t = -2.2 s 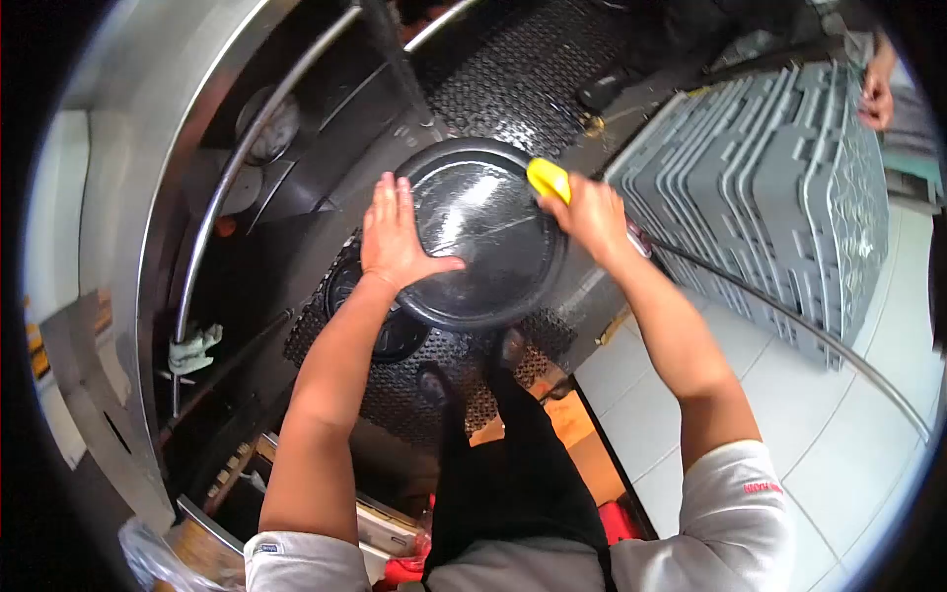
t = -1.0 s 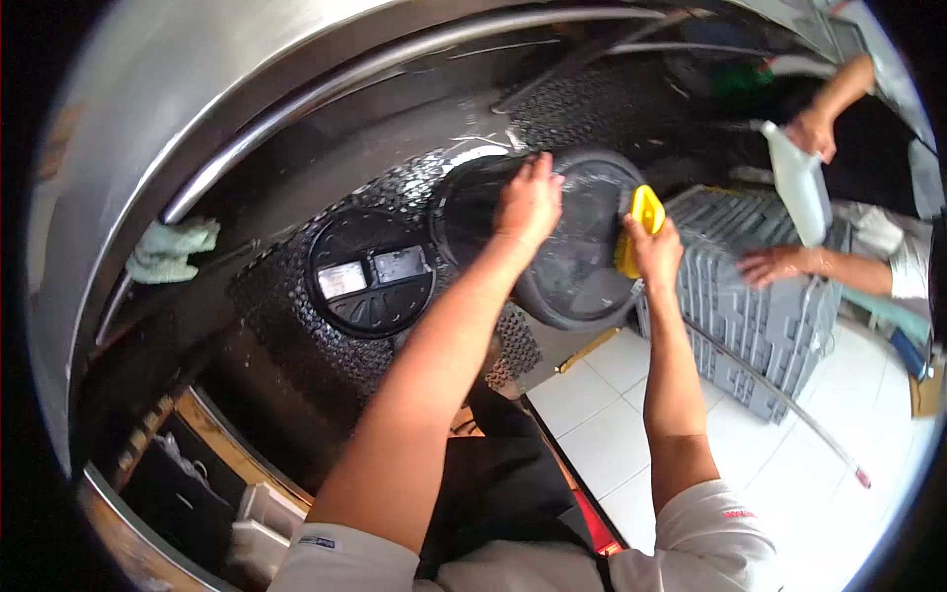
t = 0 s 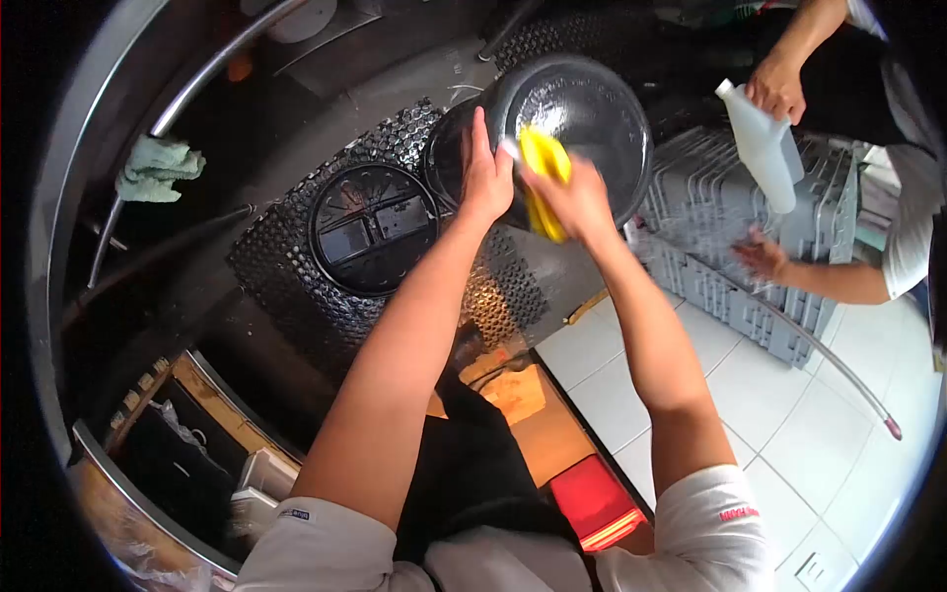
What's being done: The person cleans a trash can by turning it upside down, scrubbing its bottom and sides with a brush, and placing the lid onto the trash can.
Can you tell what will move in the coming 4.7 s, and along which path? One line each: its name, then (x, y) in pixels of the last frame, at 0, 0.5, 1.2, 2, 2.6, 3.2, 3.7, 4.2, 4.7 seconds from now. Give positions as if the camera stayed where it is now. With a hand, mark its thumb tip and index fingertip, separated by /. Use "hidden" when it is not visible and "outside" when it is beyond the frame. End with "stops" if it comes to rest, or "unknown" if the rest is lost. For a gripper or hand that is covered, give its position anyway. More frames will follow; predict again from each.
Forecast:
yellow scrub brush: (543, 175) (594, 222) (613, 351) (581, 416) (593, 445) (587, 476) (589, 482) (594, 476) (599, 476)
left hand: (505, 142)/(474, 110) (512, 138)/(483, 102) (424, 191)/(388, 171) (352, 485)/(331, 469) (349, 492)/(333, 479) (337, 491)/(323, 478) (340, 475)/(328, 461) (341, 478)/(331, 466) (337, 484)/(337, 481)
right hand: (526, 172)/(548, 159) (576, 238)/(600, 229) (606, 362)/(625, 361) (574, 430)/(589, 419) (584, 457)/(601, 446) (580, 483)/(597, 474) (585, 486)/(599, 480) (589, 481)/(603, 473) (595, 479)/(610, 472)

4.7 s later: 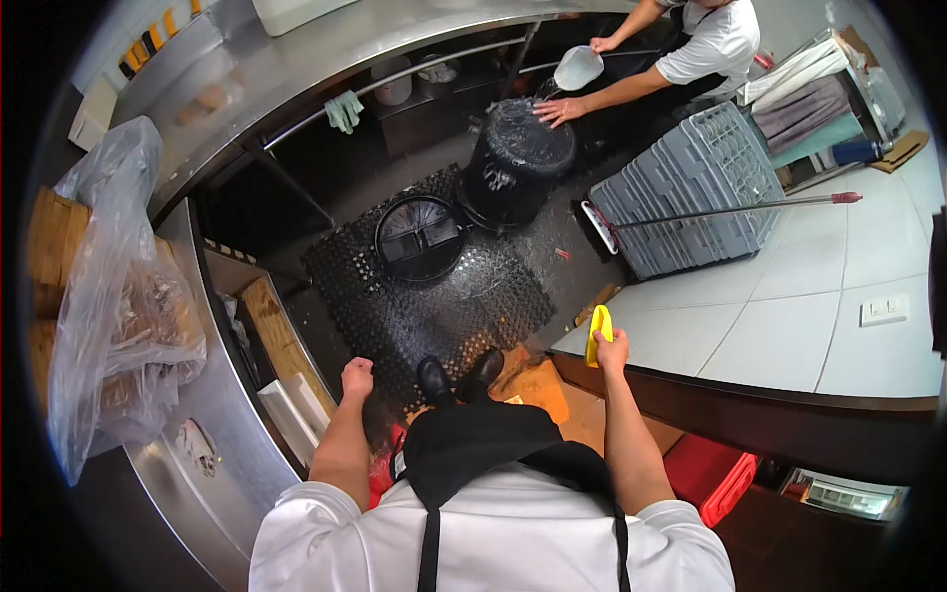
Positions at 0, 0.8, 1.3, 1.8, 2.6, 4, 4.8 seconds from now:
black trash can: (518, 163) (518, 163) (518, 163) (525, 162) (529, 168) (540, 176) (538, 172)
yellow scrub brush: (599, 333) (602, 318) (593, 299) (579, 275) (535, 137) (548, 141) (517, 144)
left hand: (369, 361)/(368, 365) (395, 310)/(393, 314) (488, 204)/(482, 194) (534, 148)/(534, 125) (506, 121)/(493, 110) (520, 120)/(508, 112) (521, 120)/(507, 112)
right hand: (595, 331)/(609, 332) (597, 318)/(611, 320) (590, 299)/(601, 301) (575, 278)/(582, 282) (529, 144)/(546, 144) (542, 148)/(553, 140) (516, 150)/(525, 138)

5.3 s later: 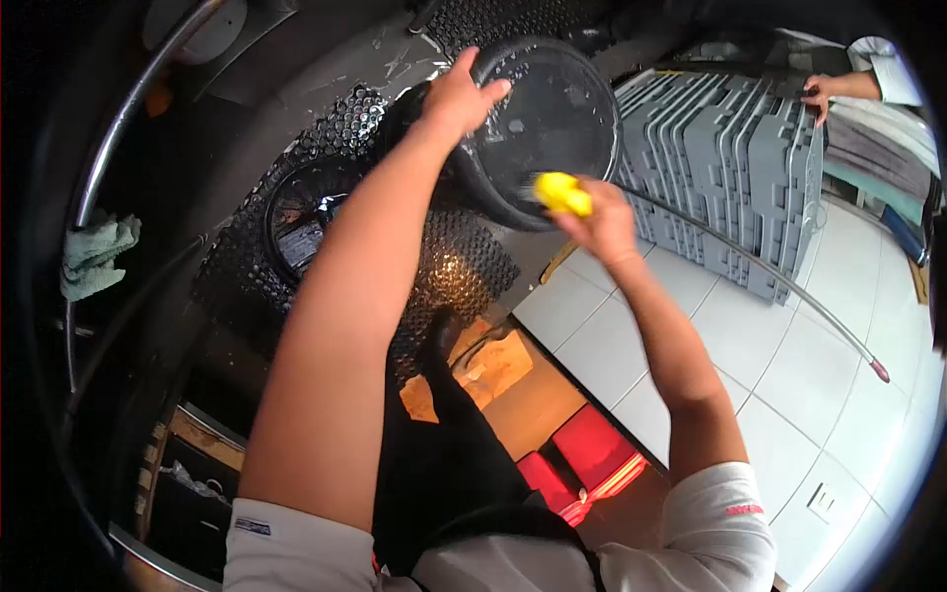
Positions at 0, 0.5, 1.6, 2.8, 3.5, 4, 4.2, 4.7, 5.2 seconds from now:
black trash can: (518, 136) (509, 144) (507, 147) (521, 143) (511, 152) (491, 160) (500, 153) (496, 142) (496, 142)
yellow scrub brush: (562, 194) (496, 84) (544, 129) (480, 186) (605, 96) (621, 116) (601, 251) outside outside
left hand: (510, 86)/(470, 48) (497, 109)/(456, 69) (489, 111)/(453, 74) (523, 83)/(532, 60) (560, 135)/(537, 68) (552, 135)/(532, 62) (562, 127)/(536, 55) (413, 217)/(345, 178) (283, 448)/(275, 446)
right hand: (556, 210)/(574, 179) (492, 105)/(510, 67) (527, 147)/(563, 118) (465, 210)/(469, 167) (605, 110)/(618, 94) (624, 100)/(611, 99) (595, 238)/(595, 243) (685, 6)/outside outside

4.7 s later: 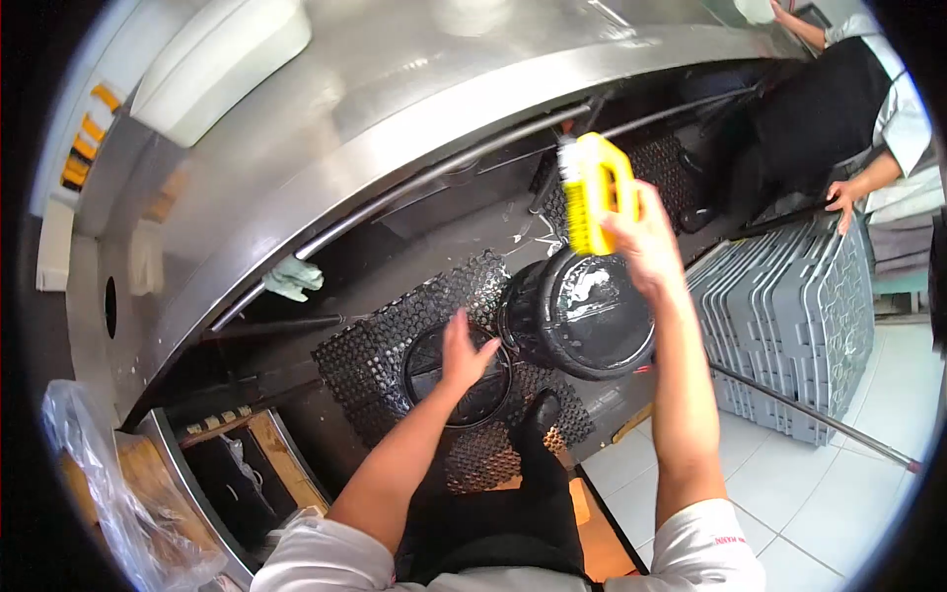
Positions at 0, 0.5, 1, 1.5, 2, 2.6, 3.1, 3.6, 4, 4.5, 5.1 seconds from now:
black trash can: (580, 314) (580, 314) (580, 314) (580, 314) (580, 314) (580, 314) (580, 314) (577, 303) (572, 327) (637, 415) (611, 426)
round black trash can lid: (457, 374) (457, 374) (457, 374) (457, 374) (457, 374) (457, 374) (457, 374) (459, 374) (469, 401) (462, 445) (440, 452)
yellow scrub brush: (596, 192) (534, 170) (487, 157) (452, 148) stops
left hand: (496, 342)/(461, 308) (338, 483)/(331, 481) (348, 439)/(347, 435) (342, 491)/(343, 486) (395, 524)/(383, 513) (391, 515)/(378, 505) (468, 449)/(462, 422) (454, 424)/(452, 417) (444, 389)/(433, 385) (433, 437)/(412, 426) (419, 464)/(401, 451)
right hand: (602, 218)/(615, 187) (451, 153)/(451, 152) (500, 370)/(507, 368) (554, 466)/(575, 457) (589, 540)/(605, 536) (595, 518)/(602, 516) (592, 381)/(573, 385) (593, 358)/(579, 342) (640, 365)/(634, 354) (571, 374)/(571, 375) (518, 400)/(517, 400)

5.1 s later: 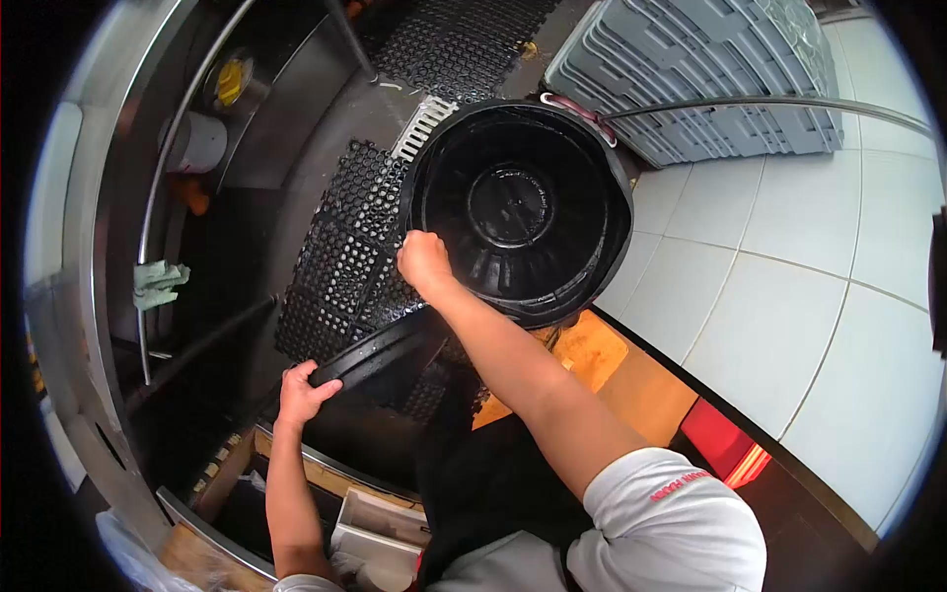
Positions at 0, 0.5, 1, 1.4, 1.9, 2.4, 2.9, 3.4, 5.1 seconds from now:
black trash can: (515, 210) (650, 205) stops
round black trash can lid: (370, 360) (486, 301) (591, 183) (580, 189) (598, 195) (617, 187) (660, 200) (666, 192) (666, 192)
left hand: (342, 385)/(320, 381) (479, 310)/(428, 278) (559, 126)/(515, 73) (512, 143)/(478, 133) (547, 133)/(527, 131) (559, 164)/(543, 193) (624, 170)/(588, 164) (315, 247)/(306, 249) (300, 306)/(292, 301)
right hand: (406, 249)/(407, 252) (509, 243)/(520, 206) (658, 253)/(648, 245) (662, 266)/(668, 271) (677, 277)/(657, 273) (711, 214)/(712, 222) (708, 259)/(723, 272) (621, 389)/(611, 395) (547, 112)/(565, 118)

